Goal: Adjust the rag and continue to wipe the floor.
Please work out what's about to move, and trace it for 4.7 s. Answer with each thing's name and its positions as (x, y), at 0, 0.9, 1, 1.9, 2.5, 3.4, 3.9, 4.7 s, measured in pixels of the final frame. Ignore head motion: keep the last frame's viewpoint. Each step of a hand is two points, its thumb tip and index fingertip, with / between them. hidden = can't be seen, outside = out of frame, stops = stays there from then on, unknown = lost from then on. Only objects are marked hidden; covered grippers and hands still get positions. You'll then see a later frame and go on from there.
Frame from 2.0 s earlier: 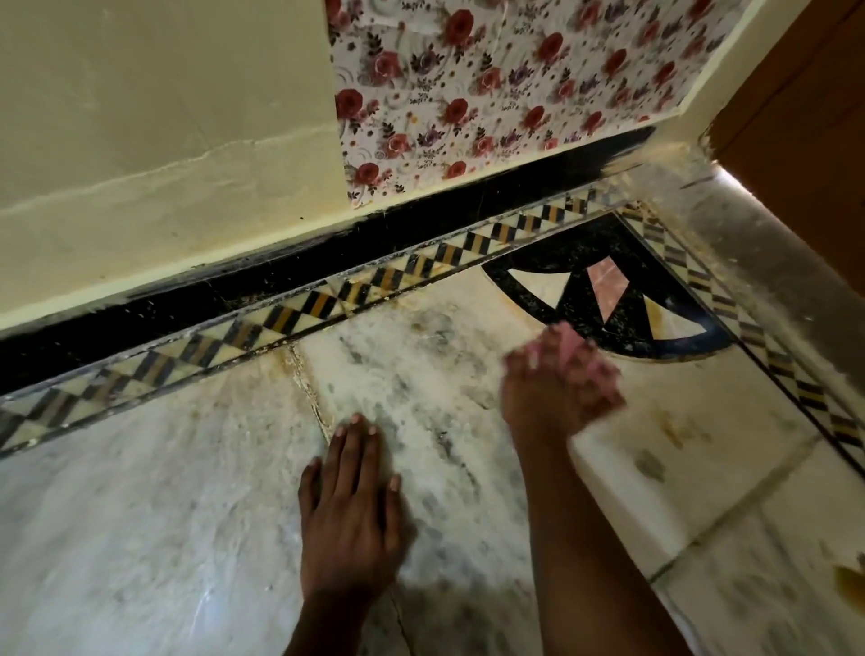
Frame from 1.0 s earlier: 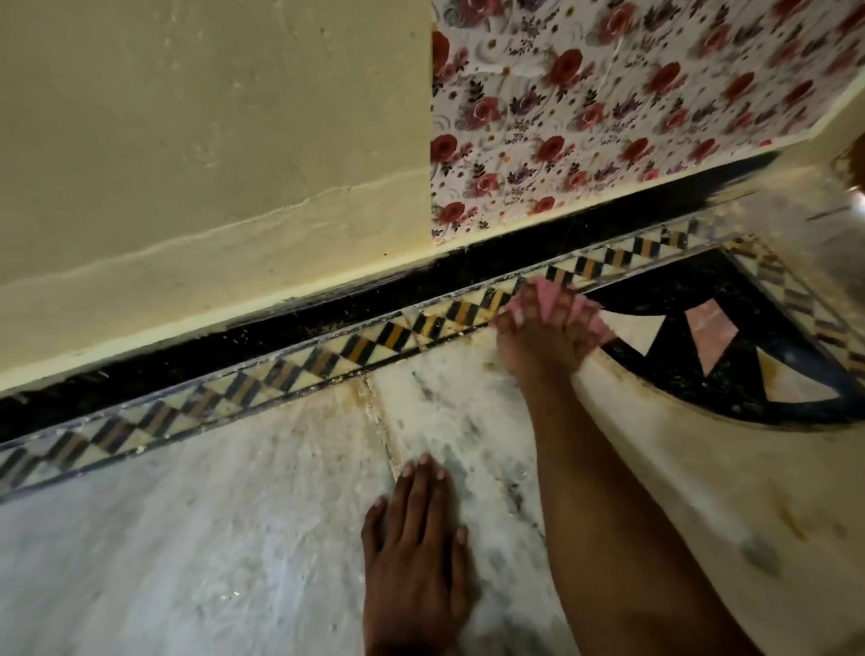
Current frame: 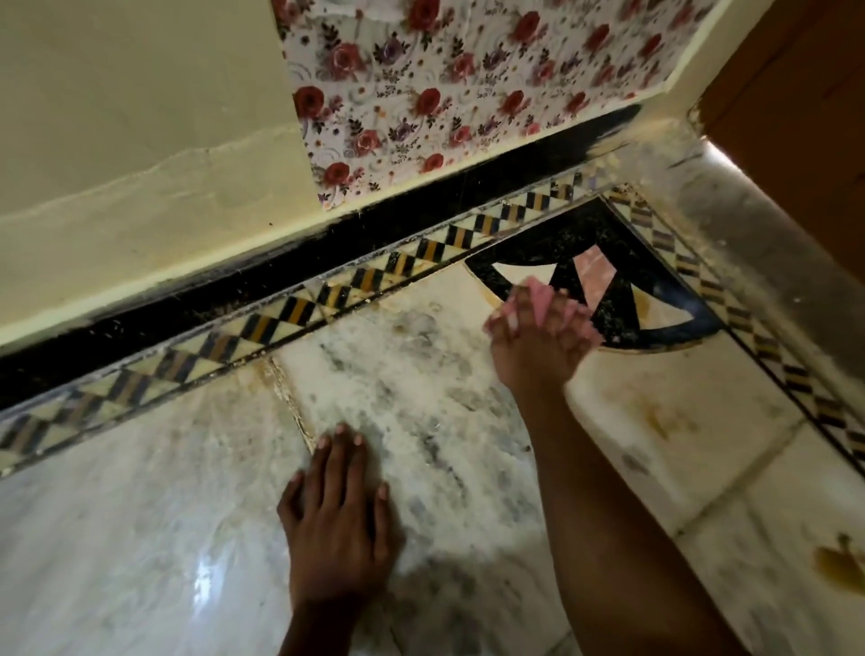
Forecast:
pink cloth rag: (545, 315) (652, 435) (613, 400) (680, 541) outside outside outside outside
left hand: (378, 491)/(355, 442) (378, 492)/(353, 442) (380, 491)/(355, 442) (433, 551)/(426, 486) outside/(597, 601) (658, 632)/(644, 566) (691, 637)/(668, 569) (683, 520)/(663, 462)
right hand: (494, 322)/(525, 288) (602, 420)/(646, 397) (563, 404)/(592, 369) (595, 532)/(638, 485) outside/(702, 646) outside outside (812, 581)/outside

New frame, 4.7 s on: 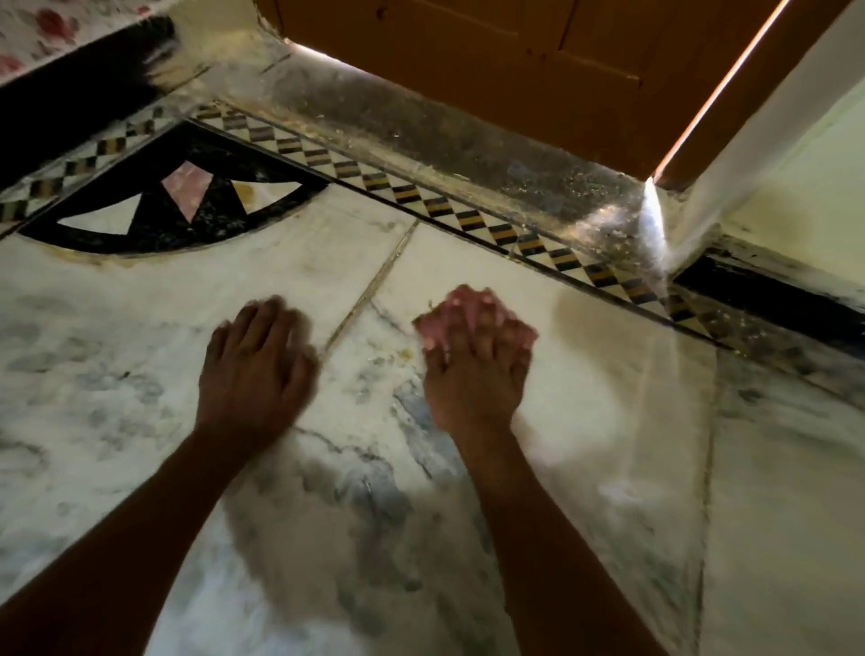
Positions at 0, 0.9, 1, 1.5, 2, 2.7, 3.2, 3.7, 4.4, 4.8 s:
pink cloth rag: (473, 322) (480, 294) (411, 325) (432, 318) (493, 312) (515, 321) (441, 310) (374, 272) (218, 234) (174, 206)
left hand: (305, 354)/(287, 316) (293, 353)/(285, 318) (296, 351)/(288, 318) (293, 353)/(286, 319) (292, 343)/(279, 304) (289, 348)/(279, 310) (224, 334)/(211, 306) (134, 317)/(117, 299) (129, 317)/(121, 298) (132, 318)/(124, 300)
right hand: (433, 341)/(465, 296) (445, 301)/(482, 273) (386, 352)/(408, 298) (400, 344)/(431, 296) (460, 331)/(497, 291) (482, 326)/(512, 295) (409, 321)/(429, 289) (339, 281)/(370, 247) (195, 255)/(194, 219) (158, 228)/(153, 195)

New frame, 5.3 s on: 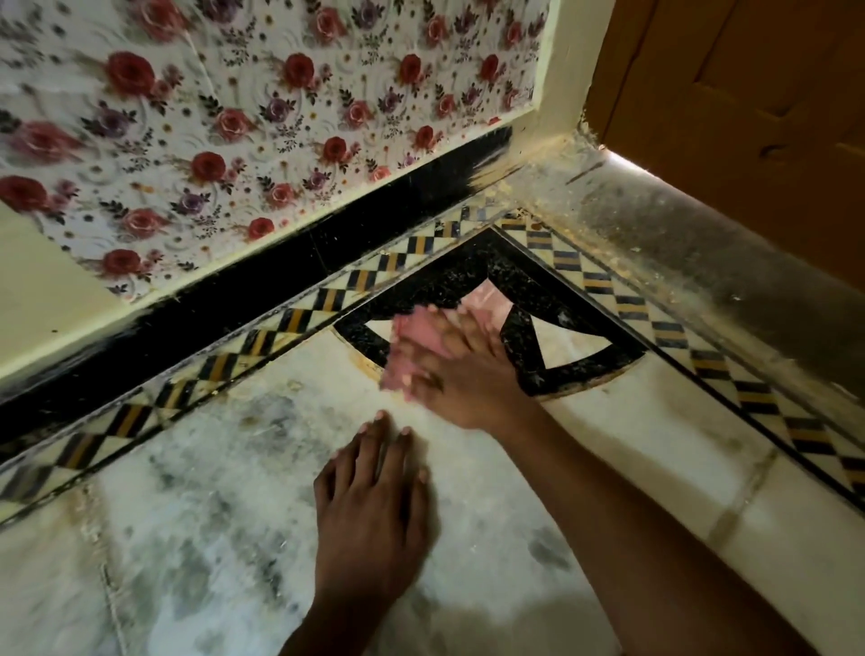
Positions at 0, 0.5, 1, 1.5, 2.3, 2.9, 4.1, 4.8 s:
pink cloth rag: (430, 346) (422, 337) (466, 322) (459, 346) (433, 353) (442, 357) (726, 505) (763, 543)
left hand: (417, 477)/(405, 438) (419, 476)/(406, 438) (419, 476)/(404, 442) (416, 474)/(397, 445) (416, 473)/(399, 444) (416, 473)/(397, 441) (422, 483)/(400, 450) outside/(598, 600)
right hand: (408, 373)/(402, 330) (405, 369)/(390, 333) (439, 345)/(439, 304) (430, 368)/(437, 325) (403, 377)/(402, 332) (417, 386)/(417, 341) (681, 514)/(708, 463) (711, 559)/(723, 498)

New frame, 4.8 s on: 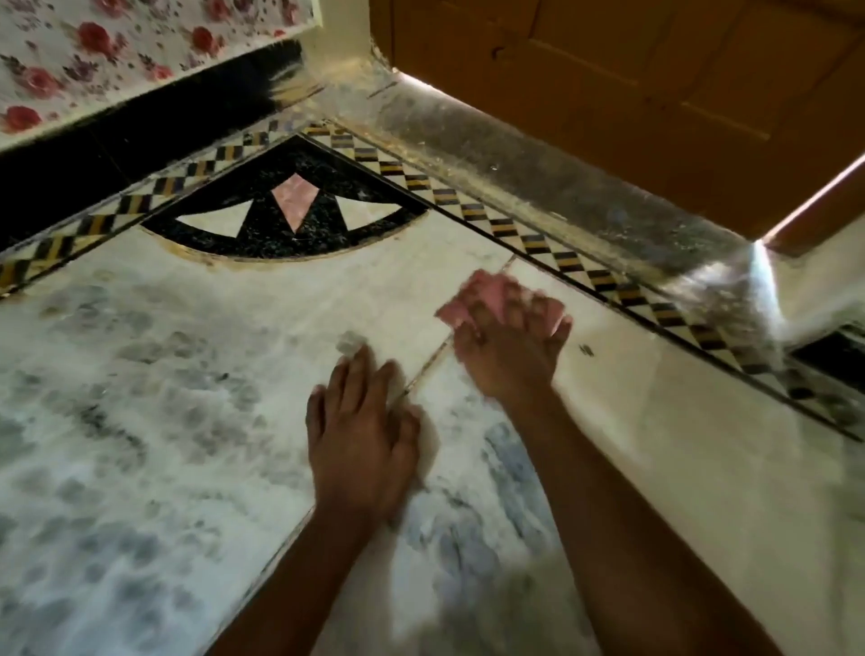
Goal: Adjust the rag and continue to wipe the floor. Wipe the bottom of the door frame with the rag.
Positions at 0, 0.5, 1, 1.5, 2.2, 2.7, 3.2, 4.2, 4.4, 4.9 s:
pink cloth rag: (497, 306) (542, 328) (605, 368) outside hidden hidden hidden hidden hidden hidden
right hand: (465, 324)/(476, 289) (513, 350)/(520, 312) (577, 384)/(582, 354) outside/(811, 304) unknown

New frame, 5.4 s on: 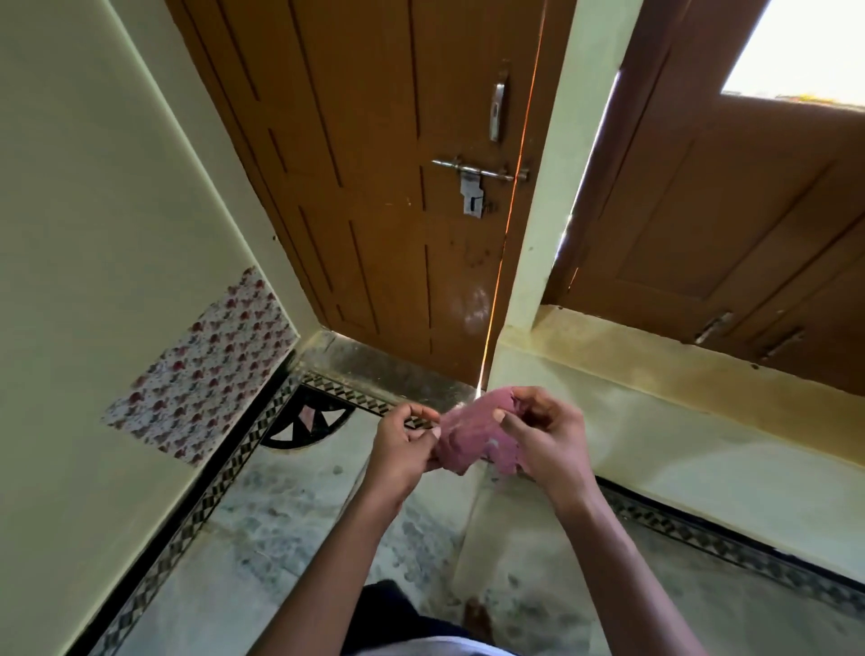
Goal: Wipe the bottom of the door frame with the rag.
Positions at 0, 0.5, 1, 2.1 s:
pink cloth rag: (478, 433) (514, 364) (561, 330) (571, 320)
left hand: (437, 429)/(437, 422) (488, 353)/(488, 337) (535, 315)/(538, 311) (570, 332)/(561, 321)
right hand: (498, 414)/(502, 399) (539, 373)/(543, 347) (584, 331)/(588, 327) (599, 331)/(593, 323)

